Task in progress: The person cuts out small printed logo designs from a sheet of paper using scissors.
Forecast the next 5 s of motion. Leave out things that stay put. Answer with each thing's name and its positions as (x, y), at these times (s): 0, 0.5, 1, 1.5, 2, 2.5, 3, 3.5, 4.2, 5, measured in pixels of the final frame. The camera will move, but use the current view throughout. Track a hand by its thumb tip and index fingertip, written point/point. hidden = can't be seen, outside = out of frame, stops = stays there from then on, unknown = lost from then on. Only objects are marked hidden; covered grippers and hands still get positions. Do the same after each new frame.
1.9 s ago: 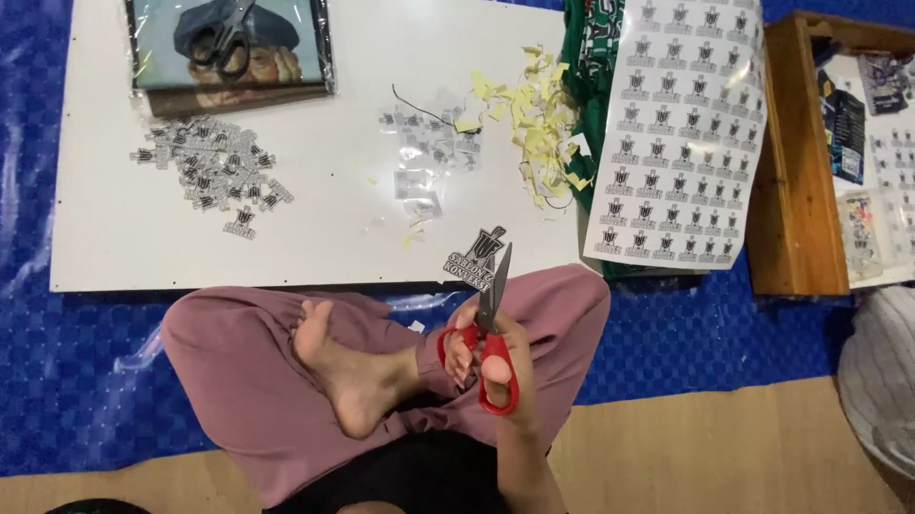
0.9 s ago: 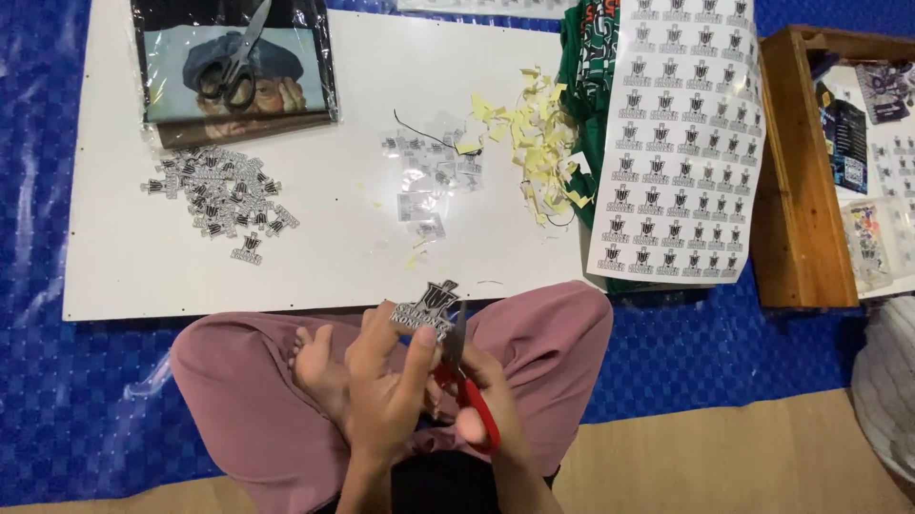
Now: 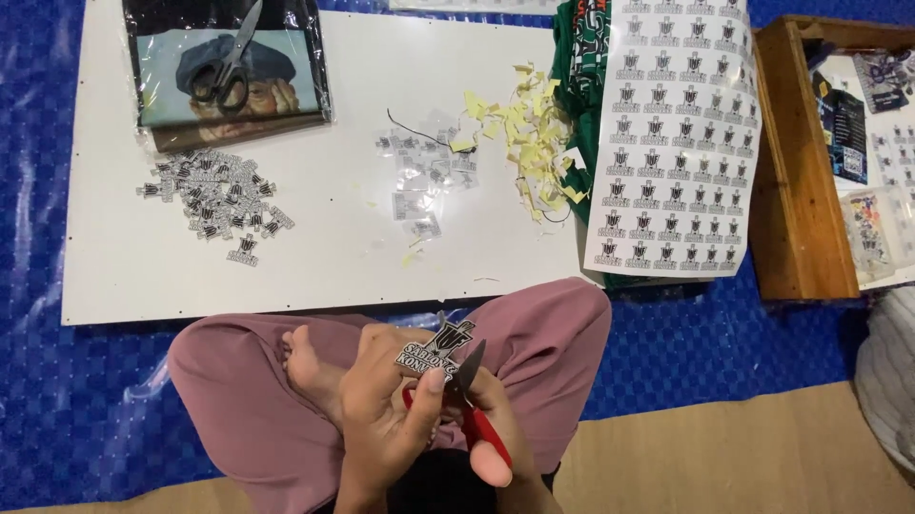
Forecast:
red-handled scissors: (460, 395) (458, 393) (452, 394) (453, 394) (451, 394) stops
contour-cut logo piece: (435, 351) (435, 351) (435, 338) (436, 336) (431, 340) (430, 348) (431, 348) (427, 350) (423, 356) (415, 367)
left hand: (442, 375)/(447, 364) (439, 376)/(444, 360) (428, 363)/(424, 373) (431, 362)/(419, 371) (429, 365)/(414, 378) (425, 372)/(410, 379) (418, 373)/(404, 382) (420, 374)/(407, 383) (425, 377)/(407, 395) (427, 382)/(431, 372)
right hand: (502, 474)/(424, 385) (485, 442)/(431, 396) (469, 441)/(439, 412) (435, 391)/(427, 406) (448, 409)/(422, 405) (442, 422)/(428, 417) (471, 441)/(423, 419) (429, 421)/(426, 423) (461, 435)/(414, 422) (433, 391)/(418, 409)

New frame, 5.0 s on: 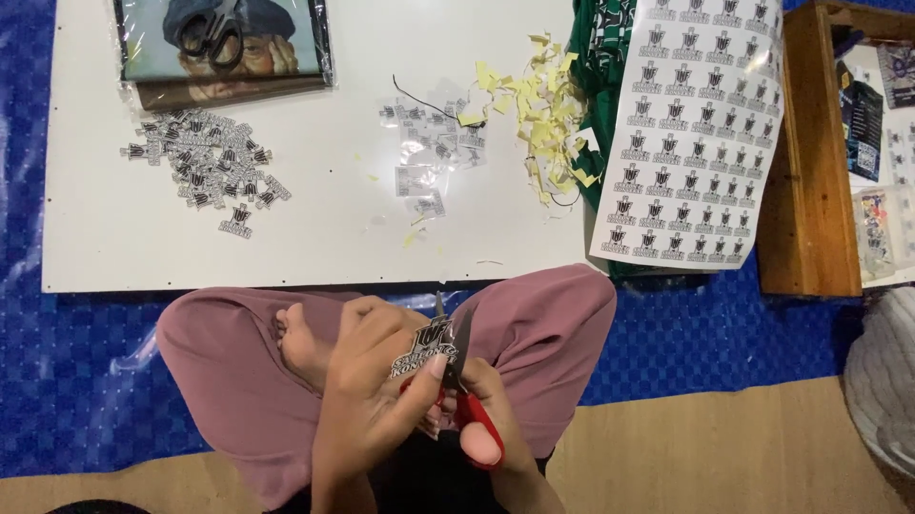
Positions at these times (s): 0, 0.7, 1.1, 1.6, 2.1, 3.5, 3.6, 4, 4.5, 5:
red-handled scissors: (455, 383) (459, 381) (516, 341) (533, 341) (550, 345) (490, 256) (486, 254) (490, 249) (517, 262) (498, 249)
contour-cut logo piece: (426, 351) (429, 354) (419, 348) (439, 362) (439, 364) (292, 187) stops
square printed logo piece: (426, 206) (426, 206) (426, 206) (426, 206) (426, 206) (426, 206) (426, 206) (426, 206) (455, 183) (444, 192)
left hand: (439, 368)/(444, 358) (447, 370)/(456, 368) (436, 368)/(447, 367) (457, 377)/(472, 353) (454, 382)/(462, 376) (312, 195)/(323, 194) (289, 188)/(309, 186) (440, 278)/(382, 210) (489, 231)/(469, 196) (448, 231)/(449, 200)
right hand: (440, 375)/(424, 392) (464, 424)/(421, 383) (504, 393)/(472, 333) (478, 367)/(501, 323) (497, 363)/(521, 325) (474, 245)/(498, 234) (470, 245)/(494, 233) (473, 241)/(498, 232) (499, 244)/(519, 245) (495, 242)/(496, 232)

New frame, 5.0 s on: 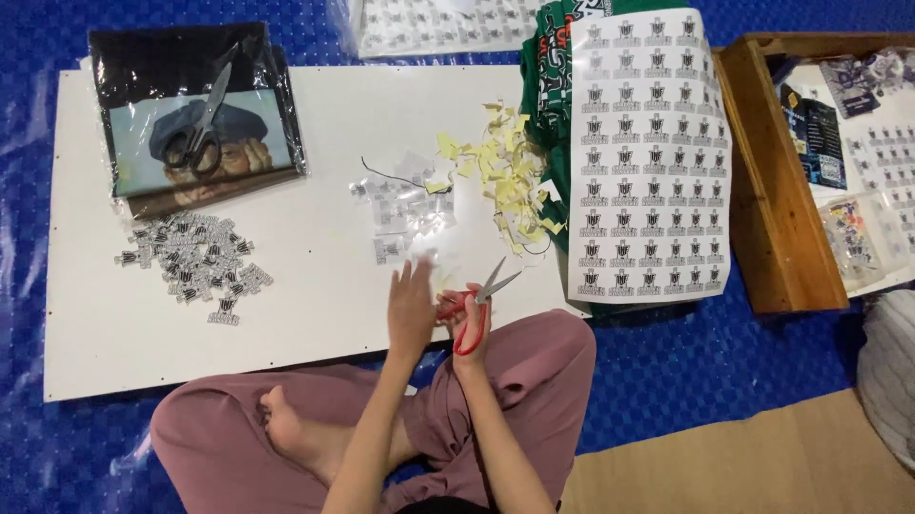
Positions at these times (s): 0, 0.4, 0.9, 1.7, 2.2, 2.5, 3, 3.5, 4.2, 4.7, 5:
red-handled scissors: (476, 300) (438, 312) (495, 248) (463, 268) (453, 271) (453, 269) (450, 269) (436, 284) (472, 322) (433, 395) (432, 412)
square printed logo piece: (423, 250) (395, 274) (394, 275) (395, 285) (388, 285) (385, 282) (375, 283) (384, 282) (390, 334) (373, 350) (376, 375)
left hand: (428, 288)/(426, 258) (384, 299)/(385, 270) (377, 302)/(380, 270) (409, 290)/(399, 283) (405, 294)/(391, 289) (398, 298)/(390, 282) (390, 298)/(366, 269) (362, 281)/(378, 278) (408, 353)/(400, 358) (393, 374)/(390, 363) (396, 390)/(383, 384)
right hand: (471, 294)/(474, 283) (436, 302)/(431, 298) (490, 243)/(492, 236) (448, 261)/(467, 248) (439, 268)/(454, 249) (435, 269)/(451, 249) (435, 269)/(449, 249) (412, 287)/(424, 262) (441, 348)/(444, 305) (419, 457)/(401, 376) (430, 492)/(395, 392)

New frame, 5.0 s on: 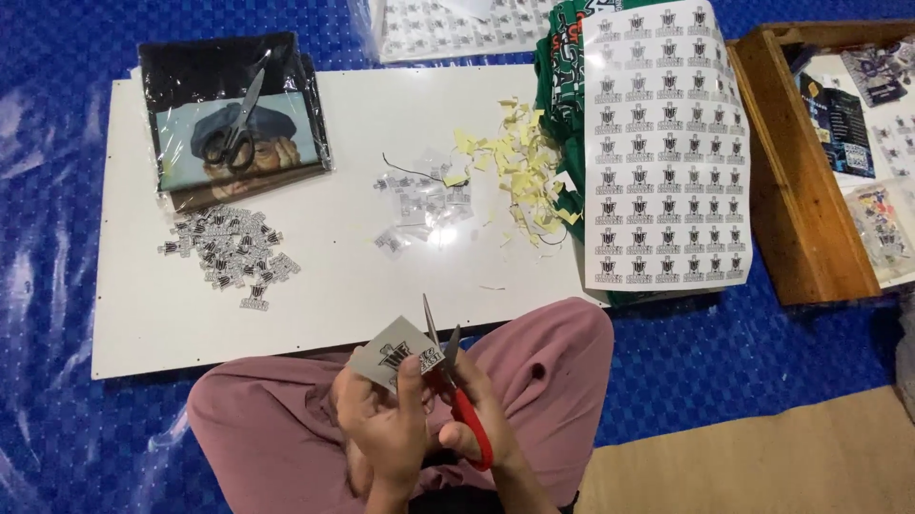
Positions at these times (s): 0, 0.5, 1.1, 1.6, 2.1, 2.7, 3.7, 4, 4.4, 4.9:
red-handled scissors: (448, 380) (450, 388) (449, 397) (454, 406) (456, 411) (453, 399) (439, 355) (441, 361) (450, 366) (452, 375)
square printed logo piece: (396, 356) (399, 375) (401, 390) (405, 396) (407, 399) (401, 378) (411, 292) (409, 300) (415, 308) (422, 320)
left hand: (415, 363)/(402, 360) (422, 371)/(409, 362) (425, 376)/(420, 377) (431, 385)/(424, 379) (431, 386)/(432, 383) (425, 374)/(425, 373) (418, 328)/(409, 314) (422, 330)/(410, 320) (427, 330)/(420, 331) (438, 344)/(429, 342)
right hand: (446, 446)/(414, 365) (448, 454)/(418, 360) (448, 464)/(419, 380) (454, 465)/(425, 399) (454, 469)/(428, 397) (451, 448)/(424, 387) (426, 379)/(414, 352) (429, 385)/(412, 358) (442, 397)/(423, 342) (439, 410)/(423, 348)

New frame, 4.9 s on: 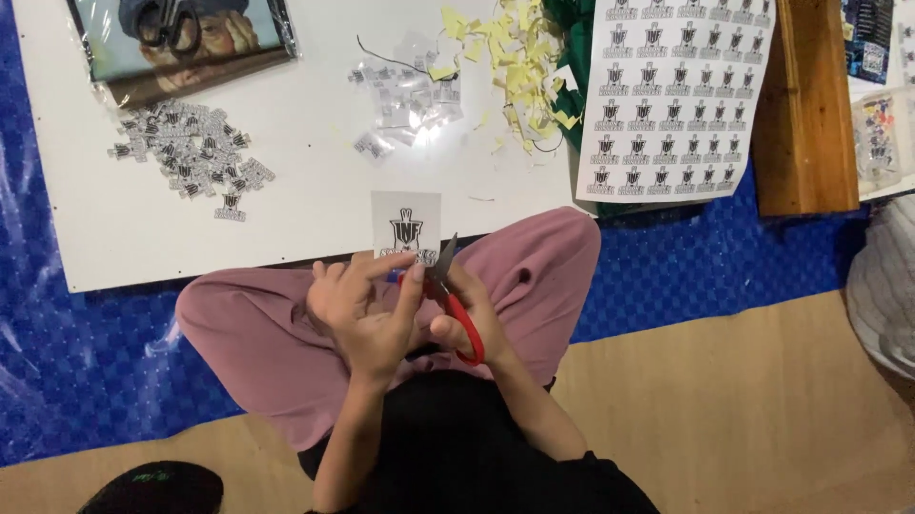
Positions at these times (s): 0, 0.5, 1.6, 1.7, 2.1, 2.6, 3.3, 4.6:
red-handled scissors: (440, 290) (442, 307) (444, 306) (443, 306) (444, 305) (445, 307) (447, 315) (440, 322)
square printed logo piece: (406, 230) (405, 243) (399, 242) (399, 243) (401, 243) (403, 244) stops
left hand: (425, 259)/(415, 257) (417, 275)/(408, 274) (421, 284)/(408, 271) (422, 286)/(410, 272) (425, 286)/(410, 271) (426, 286)/(412, 271) (428, 292)/(415, 279) (414, 297)/(402, 279)
right hand: (426, 330)/(406, 258) (427, 358)/(405, 286) (443, 363)/(416, 279) (444, 363)/(413, 286) (444, 364)/(418, 290) (446, 363)/(416, 297) (453, 370)/(424, 291) (449, 378)/(409, 317)

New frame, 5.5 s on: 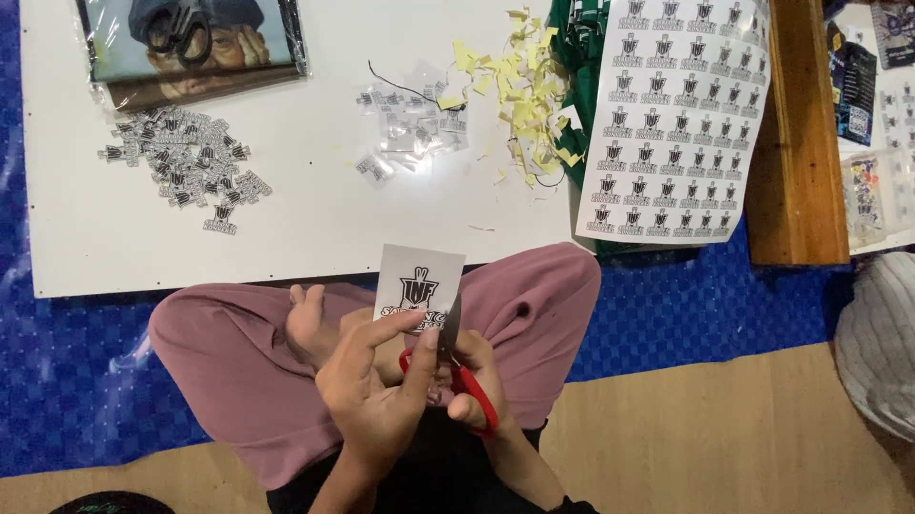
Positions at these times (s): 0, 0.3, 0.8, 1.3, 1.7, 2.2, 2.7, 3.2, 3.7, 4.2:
red-handled scissors: (448, 358) (446, 364) (450, 368) (452, 367) (455, 370) (456, 370) (458, 371) (456, 376) (452, 344) (470, 311)
square printed logo piece: (417, 290) (413, 297) (419, 302) (419, 304) (415, 307) (413, 309) (415, 310) (408, 332) (402, 302) (384, 284)
left hand: (430, 336)/(414, 316) (428, 339)/(414, 327) (431, 343)/(417, 332) (436, 343)/(420, 331) (438, 343)/(423, 336) (439, 348)/(425, 342) (442, 347)/(428, 345) (438, 357)/(413, 318) (430, 328)/(426, 317) (409, 309)/(402, 291)
right hand: (456, 417)/(411, 345) (461, 425)/(416, 349) (465, 435)/(420, 362) (461, 431)/(422, 357) (461, 431)/(420, 363) (457, 432)/(422, 363) (455, 431)/(424, 357) (454, 435)/(426, 347) (449, 393)/(419, 316) (472, 349)/(435, 299)

